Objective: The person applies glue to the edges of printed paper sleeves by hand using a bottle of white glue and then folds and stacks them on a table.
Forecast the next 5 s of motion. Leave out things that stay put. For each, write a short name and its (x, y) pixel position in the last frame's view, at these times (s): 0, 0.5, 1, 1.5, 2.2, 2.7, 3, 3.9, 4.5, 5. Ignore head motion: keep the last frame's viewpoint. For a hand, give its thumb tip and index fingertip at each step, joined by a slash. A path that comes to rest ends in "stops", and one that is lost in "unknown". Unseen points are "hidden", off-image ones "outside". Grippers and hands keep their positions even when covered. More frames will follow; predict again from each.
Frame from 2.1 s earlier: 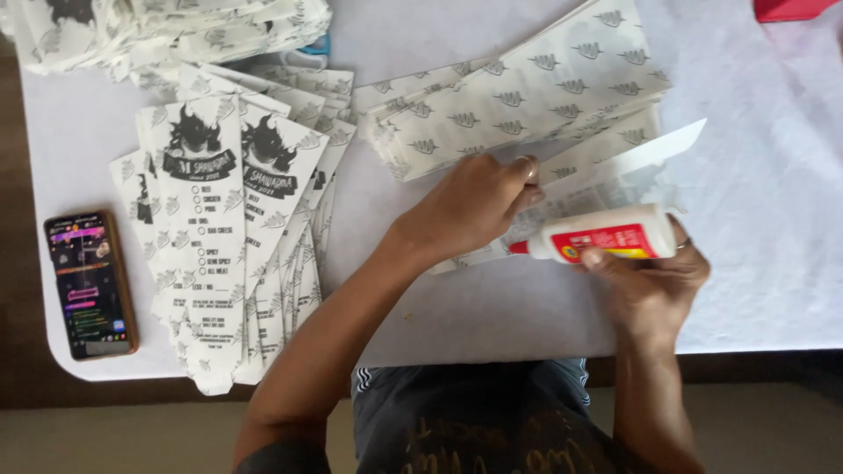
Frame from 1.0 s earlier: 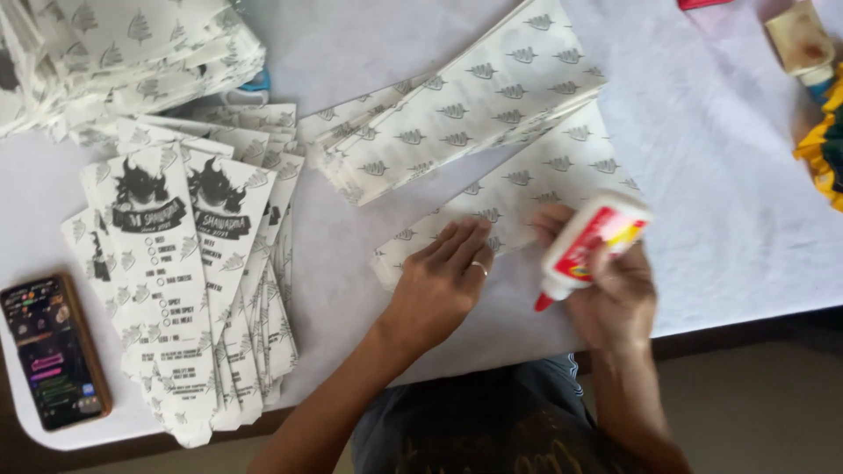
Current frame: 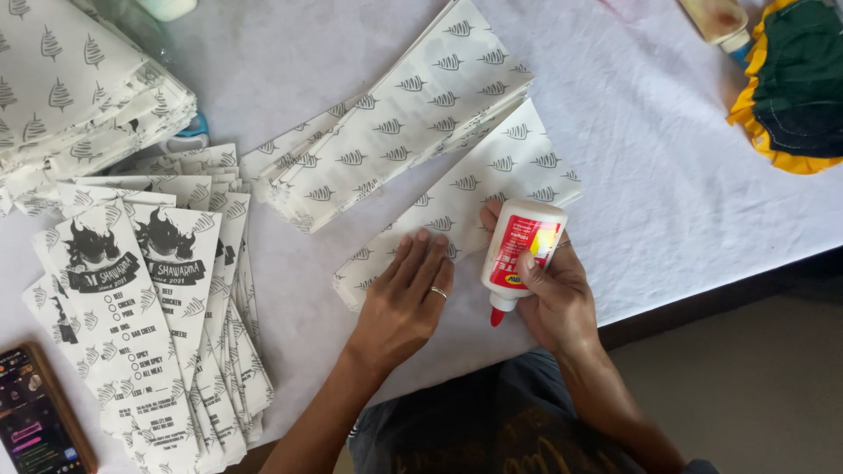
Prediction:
white glue bottle: (523, 253) (626, 207) (625, 213) (522, 261) (670, 204) (670, 206) (672, 209) (716, 209) (646, 224) (588, 240)
printed paper sleeve: (461, 204) (466, 208) (467, 204) (470, 197) (469, 204) (421, 187) outside (86, 352) stops
left hand: (449, 267)/(451, 262) (432, 288)/(443, 270) (427, 267)/(400, 276) (427, 272)/(415, 197) (445, 258)/(415, 204) (323, 249)/(337, 241) outside (406, 263)/(420, 256) (406, 271)/(417, 270) (420, 270)/(407, 288)
right hand: (525, 256)/(515, 210) (632, 202)/(631, 165) (636, 206)/(621, 168) (531, 259)/(510, 222) (688, 204)/(667, 158) (686, 206)/(664, 159) (689, 210)/(666, 161) (730, 216)/(730, 195) (634, 235)/(660, 223) (589, 252)/(621, 239)

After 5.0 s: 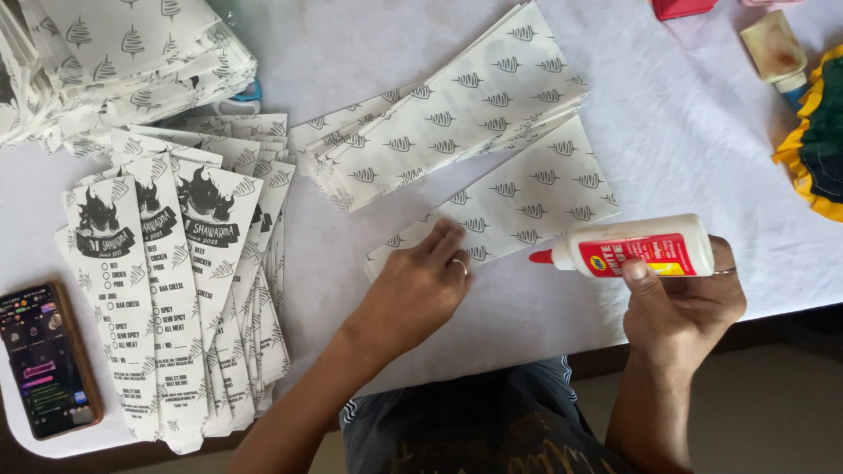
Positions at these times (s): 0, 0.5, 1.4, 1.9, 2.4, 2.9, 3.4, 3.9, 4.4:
white glue bottle: (632, 250) (680, 248) (722, 254) (644, 244) (734, 223) (700, 217) (499, 263) (713, 221) (711, 236)
left hand: (459, 258)/(444, 274) (455, 248)/(458, 248) (485, 235)/(495, 235) (472, 241)/(488, 244) (485, 216)/(475, 229) (484, 211)/(482, 219) (489, 203)/(479, 199) (477, 239)/(477, 246) (502, 300)/(500, 244)
right hand: (632, 262)/(666, 253) (679, 256)/(711, 255) (729, 263)/(756, 257) (639, 257)/(677, 249) (717, 220)/(763, 241) (697, 216)/(741, 229) (499, 281)/(525, 255) (730, 217)/(768, 209) (471, 336)/(505, 247)

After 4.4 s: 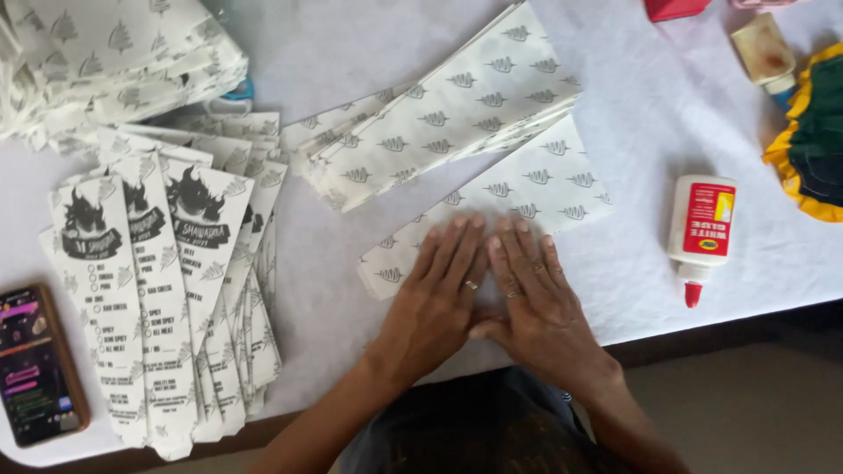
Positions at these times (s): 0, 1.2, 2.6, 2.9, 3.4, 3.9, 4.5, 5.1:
white glue bottle: (701, 230) (701, 230) (690, 225) (700, 222) (681, 224) (580, 238) (712, 201) (522, 253)
printed paper sleeve: (490, 208) (413, 239) (128, 292) stops
printed paper sleeve: (454, 121) (432, 113) (474, 219) (484, 214) (485, 216) (482, 211) (485, 219) (475, 217)
left hand: (492, 296)/(490, 241) (381, 259)/(371, 223) (446, 259)/(444, 258) (462, 265)/(448, 250) (460, 270)/(449, 245) (444, 241)/(434, 253) (444, 234)/(440, 238) (437, 223)/(430, 235)
right hand: (462, 333)/(494, 243) (506, 135)/(493, 87) (681, 215)/(729, 186) (704, 208)/(716, 210) (685, 239)/(714, 218) (573, 250)/(617, 225) (708, 201)/(755, 213) (519, 265)/(557, 238)

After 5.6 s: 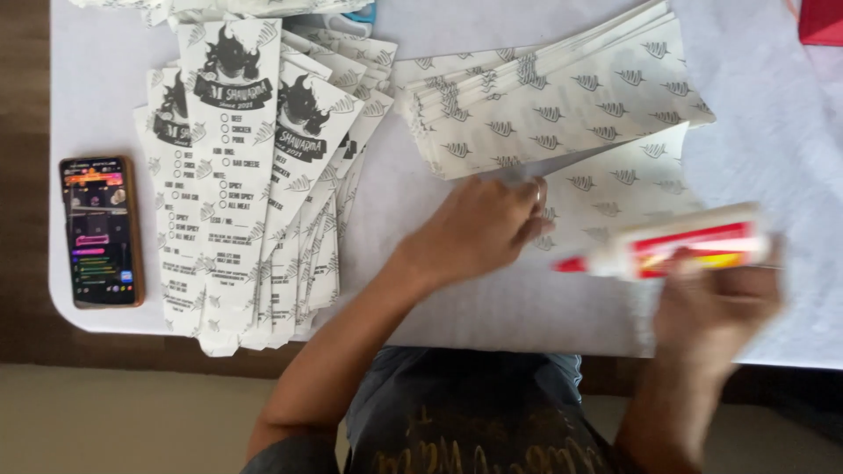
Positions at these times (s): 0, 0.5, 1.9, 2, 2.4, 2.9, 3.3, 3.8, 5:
white glue bottle: (678, 246) (799, 257) (799, 257) (799, 257) (799, 257) (789, 252) (799, 245) (835, 262) outside
printed paper sleeve: (573, 204) (567, 209) (240, 124) (254, 161) (254, 194) stops
printed paper sleeve: hidden (560, 133) (576, 135) (577, 136) (571, 202) (572, 212) (561, 210) stops
left hand: (546, 225)/(527, 216) (561, 287)/(571, 238) (171, 212)/(190, 189) (265, 217)/(238, 217) (518, 245)/(514, 218) (541, 238)/(539, 237) (529, 241)/(517, 248) (529, 239)/(524, 242) (548, 236)/(538, 246)
right hand: (675, 253)/(718, 246) (673, 277)/(695, 226) (608, 149)/(586, 119) (618, 149)/(588, 131) (580, 218)/(578, 210) (790, 245)/outside (803, 256)/(813, 254) outside/(837, 244) outside

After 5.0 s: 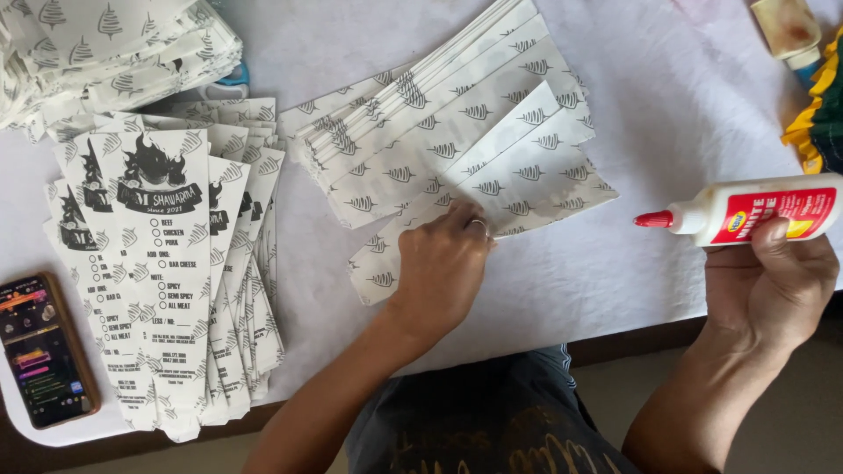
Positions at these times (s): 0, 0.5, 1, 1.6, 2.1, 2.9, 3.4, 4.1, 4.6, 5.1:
white glue bottle: (760, 212) (761, 214) (757, 222) (761, 222) (756, 225) stops
left hand: (480, 239)/(469, 252) (470, 243)/(465, 264) (467, 241)/(458, 270) (450, 248)/(467, 262) (449, 252)/(468, 269) (446, 253)/(471, 269) (451, 251)/(475, 265) (455, 252)/(477, 262) (456, 250)/(478, 265) (466, 249)/(484, 257)
right hand: (774, 220)/(776, 194) (780, 222)/(774, 191) (748, 223)/(766, 235) (755, 225)/(796, 208) (749, 230)/(794, 206) (750, 231)/(806, 199) (753, 232)/(804, 204) (753, 232)/(805, 205) (751, 233)/(802, 206) (750, 234)/(794, 211)

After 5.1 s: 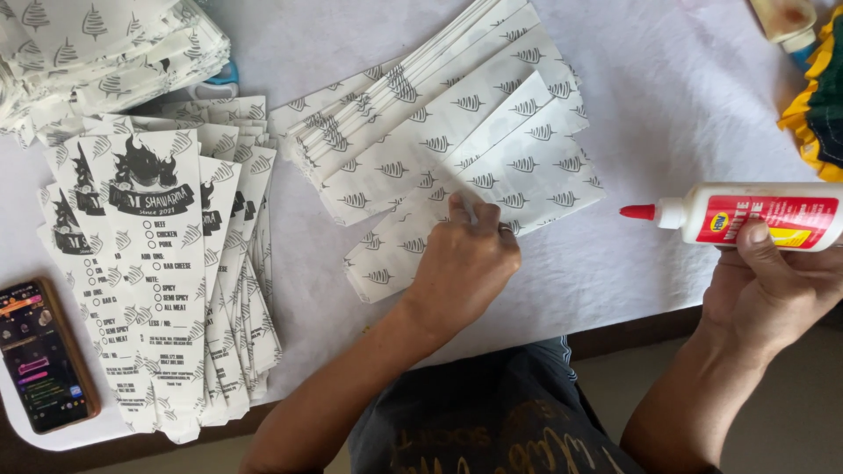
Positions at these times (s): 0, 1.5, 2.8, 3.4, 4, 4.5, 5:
white glue bottle: (755, 216) (743, 209) (647, 240) (643, 238) (678, 206) (615, 216) (725, 184)
left hand: (462, 244)/(481, 252) (468, 231)/(485, 230) (496, 221)/(489, 234) (522, 237)/(500, 221) (489, 230)/(500, 204) (490, 212)/(467, 223) (487, 197)/(469, 190)
right hand: (748, 221)/(792, 197) (736, 214)/(773, 207) (654, 248)/(667, 230) (649, 246)/(657, 219) (680, 219)/(718, 202) (607, 228)/(652, 200) (716, 188)/(769, 190)

